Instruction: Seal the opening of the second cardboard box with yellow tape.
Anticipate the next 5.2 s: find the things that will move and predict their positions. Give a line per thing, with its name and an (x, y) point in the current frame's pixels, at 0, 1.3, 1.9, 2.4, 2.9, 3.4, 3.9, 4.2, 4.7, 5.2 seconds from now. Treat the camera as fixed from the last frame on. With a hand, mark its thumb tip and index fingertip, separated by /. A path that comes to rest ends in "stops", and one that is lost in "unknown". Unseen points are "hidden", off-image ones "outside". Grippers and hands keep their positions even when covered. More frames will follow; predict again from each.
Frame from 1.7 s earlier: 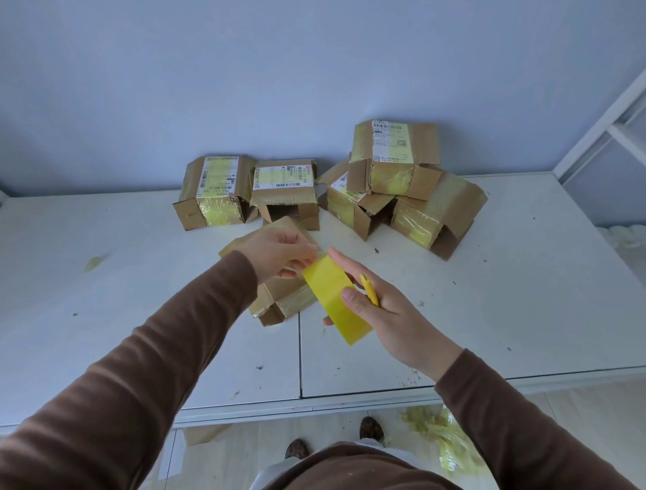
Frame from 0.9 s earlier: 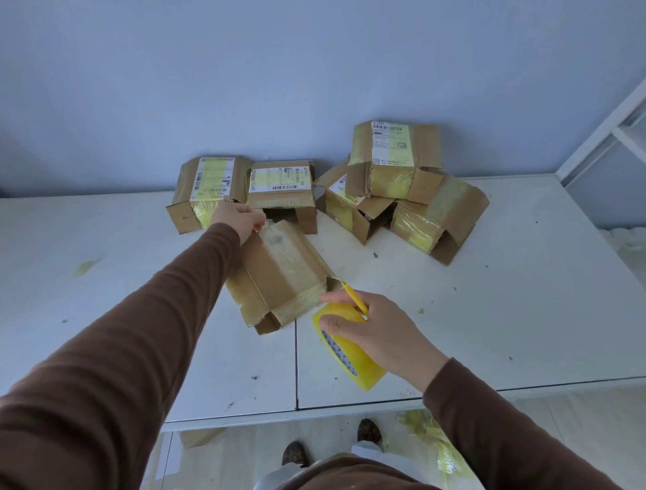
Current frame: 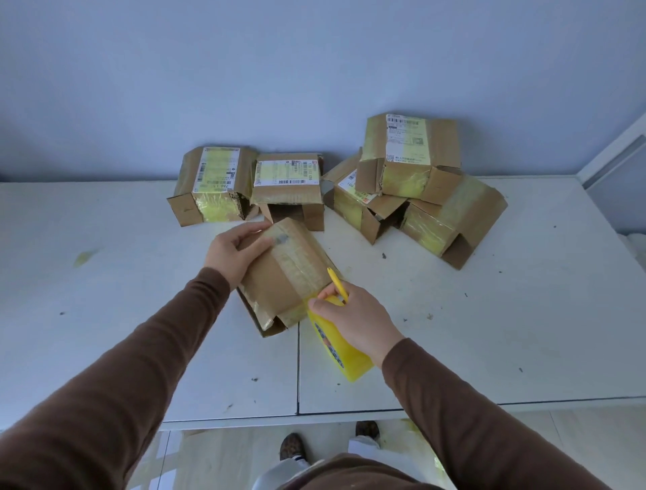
yellow tape roll: (339, 341) (311, 306) (265, 240) (253, 230) (266, 255) (301, 346) (295, 354) (320, 346) (316, 349) (314, 348)
yellow utility knife: (338, 285) (332, 266) (302, 226) (296, 234) (304, 237) (324, 323) (316, 343) (353, 289) (309, 289) (331, 289)
plain brown cardboard box: (286, 275) (262, 251) (253, 272) (261, 276) (256, 278) (270, 262) stops
left hand: (271, 239)/(271, 229) (267, 263)/(269, 205) (238, 235)/(248, 213) (259, 260)/(257, 221) (264, 254)/(263, 224) (281, 225)/(264, 215) (295, 221)/(267, 199) (283, 307)/(269, 318) (306, 313)/(292, 305) (302, 311)/(291, 304)
right hand: (312, 297)/(322, 302) (314, 276)/(301, 249) (271, 227)/(274, 193) (270, 236)/(265, 216) (274, 231)/(270, 223) (297, 314)/(292, 328) (293, 326)/(280, 328) (332, 294)/(330, 301) (319, 279)/(330, 290) (336, 275)/(359, 283)

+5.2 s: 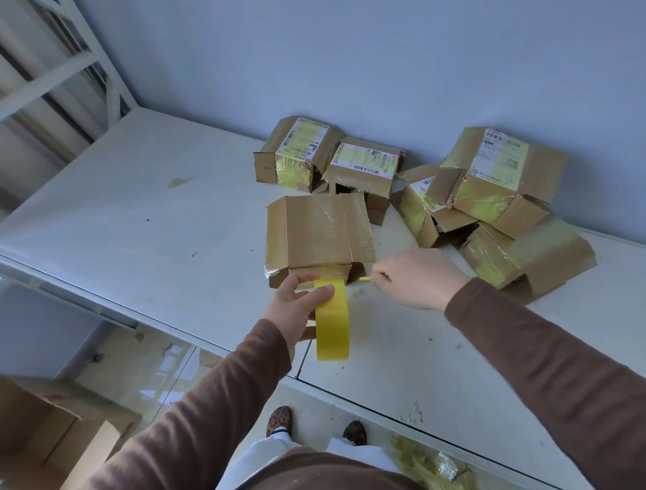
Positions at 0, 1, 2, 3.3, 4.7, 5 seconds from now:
yellow tape roll: (331, 320) (264, 305) (167, 244) (185, 249) stops
yellow utility knife: (366, 279) (282, 256) hidden (223, 259) stops
plain brown cardboard box: (319, 238) (319, 238) (319, 238) (335, 267) (377, 267) (374, 268)
left hand: (333, 286)/(325, 278) (277, 298)/(268, 248) (229, 256)/(213, 216) (314, 246)/(298, 207) (378, 235)/(356, 220) (372, 245)/(352, 225)
right hand: (376, 267)/(396, 283) (285, 261)/(271, 256) (261, 259)/(250, 249) (357, 252)/(384, 214) (392, 254)/(397, 243) (387, 251)/(396, 252)

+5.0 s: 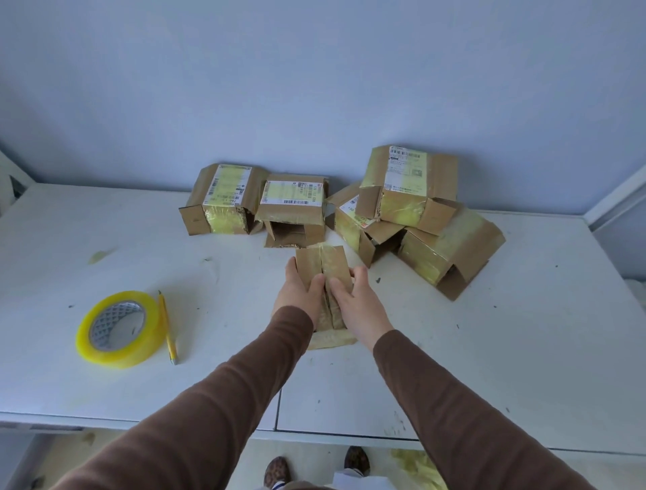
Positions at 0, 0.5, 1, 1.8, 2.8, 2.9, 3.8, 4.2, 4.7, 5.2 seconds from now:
yellow tape roll: (121, 328) (121, 328) (121, 328) (121, 328) (117, 327) (153, 333) (249, 352) (255, 348) (323, 310) (358, 330)
yellow utility knife: (168, 327) (168, 327) (168, 327) (168, 327) (168, 327) (180, 317) (244, 250) (286, 308) (364, 298) (388, 268)
plain brown cardboard box: (325, 294) (325, 294) (326, 290) (340, 258) (324, 267) stops
left hand: (318, 272)/(295, 257) (325, 275)/(301, 255) (324, 274)/(301, 266) (337, 258)/(314, 238) (161, 325)/(153, 287) (174, 316)/(165, 282) (250, 309)/(242, 312) (256, 290)/(243, 304) (313, 249)/(306, 257) (327, 154)/(321, 160)
right hand: (332, 275)/(341, 273) (330, 274)/(339, 265) (341, 275)/(348, 266) (359, 250)/(368, 238) (183, 323)/(191, 309) (179, 308)/(185, 308) (259, 263)/(256, 251) (272, 313)/(270, 287) (352, 284)/(342, 241) (350, 280)/(346, 262)

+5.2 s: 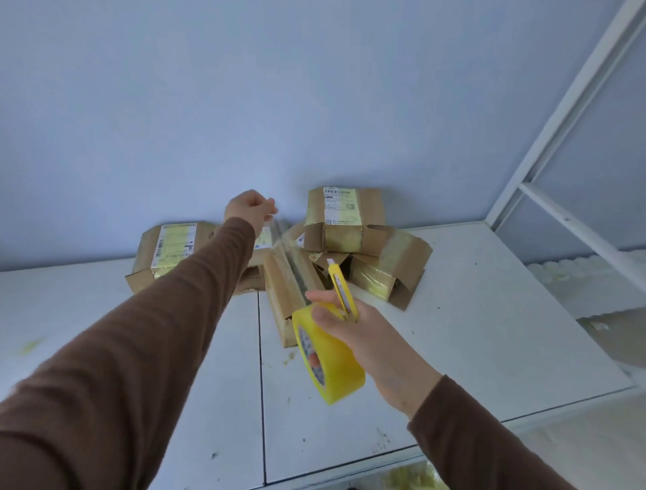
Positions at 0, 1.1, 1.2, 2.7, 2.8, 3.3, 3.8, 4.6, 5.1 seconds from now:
yellow tape roll: (328, 352) (329, 362) (329, 362) (383, 372) (385, 372) (390, 371) (397, 371) (389, 365) (354, 275)
yellow utility knife: (342, 290) (329, 324) (329, 324) (362, 325) (362, 326) (360, 325) (364, 326) (359, 324) (339, 217)
plain brown cardboard box: (293, 288) (302, 288) (303, 287) (329, 321) (333, 322) (327, 321) (323, 319) (339, 317) (308, 309)
left hand: (270, 201)/(265, 208) (286, 250)/(276, 247) (281, 249)/(276, 240) (293, 289)/(275, 283) (295, 289)/(273, 279) (246, 275)/(266, 276) (247, 289)/(244, 277) (278, 287)/(273, 298) (235, 284)/(251, 296)
right hand: (312, 307)/(305, 293) (307, 347)/(309, 328) (306, 346)/(309, 332) (351, 358)/(341, 345) (354, 359)/(343, 346) (352, 360)/(343, 347) (359, 360)/(349, 350) (351, 358)/(342, 346) (329, 216)/(305, 216)

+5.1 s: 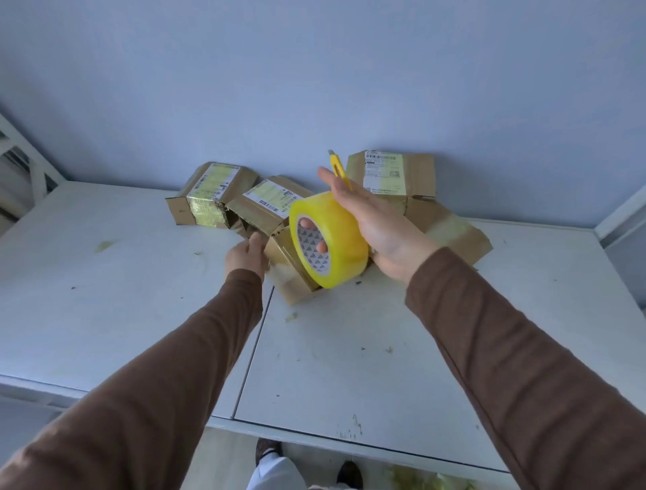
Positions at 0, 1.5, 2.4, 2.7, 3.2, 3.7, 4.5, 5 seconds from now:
yellow tape roll: (328, 239) (276, 329) (210, 265) (279, 337) (264, 338) (263, 335) (255, 352) (256, 352)
yellow utility knife: (340, 172) (278, 284) (244, 249) (279, 290) (275, 299) (275, 295) (287, 310) (258, 291)
plain brown cardboard box: (288, 268) (237, 261) (241, 306) (232, 285) (236, 266) (240, 264) (235, 260) (235, 260)
left hand: (256, 232)/(268, 247) (252, 277)/(192, 236) (194, 268)/(204, 263) (220, 310)/(222, 255) (230, 289)/(242, 254) (231, 234)/(240, 212) (240, 305)/(230, 313) (238, 318)/(246, 313)
right hand: (327, 169)/(314, 169) (263, 297)/(247, 277) (223, 257)/(213, 253) (262, 302)/(287, 324) (256, 306)/(255, 316) (258, 308)/(255, 323) (273, 313)/(269, 327) (268, 285)/(270, 287)

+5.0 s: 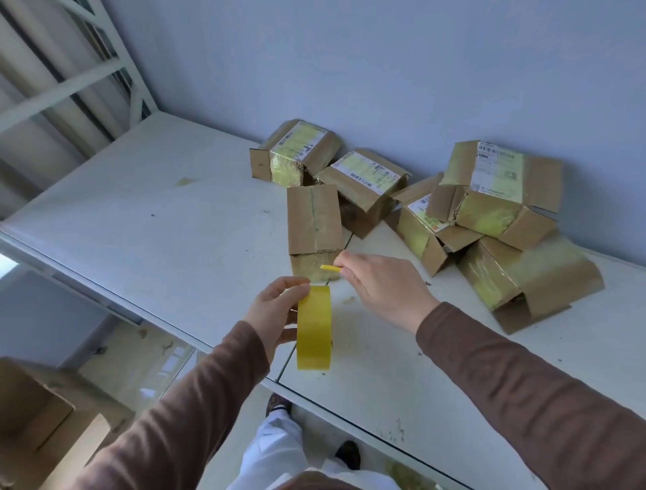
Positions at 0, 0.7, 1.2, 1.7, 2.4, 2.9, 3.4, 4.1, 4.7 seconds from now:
yellow tape roll: (314, 327) (273, 347) (233, 289) (182, 238) (201, 249) stops
yellow utility knife: (332, 268) (329, 250) (257, 233) (230, 257) (237, 255) stops
plain brown cardboard box: (315, 231) (315, 231) (315, 231) (315, 231) (307, 231) (307, 233) (325, 255) (333, 256) (360, 277)
left hand: (306, 289)/(313, 287) (302, 298)/(306, 300) (244, 264)/(255, 245) (216, 254)/(198, 193) (307, 252)/(306, 214) (308, 269)/(314, 223) (325, 245)/(327, 213) (302, 247)/(310, 240) (324, 276)/(300, 264)
right hand: (344, 265)/(342, 267) (350, 254)/(325, 235) (252, 238)/(252, 231) (223, 250)/(218, 256) (341, 243)/(336, 226) (325, 263)/(324, 245) (369, 238)/(353, 236) (366, 244)/(367, 226) (397, 265)/(402, 251)

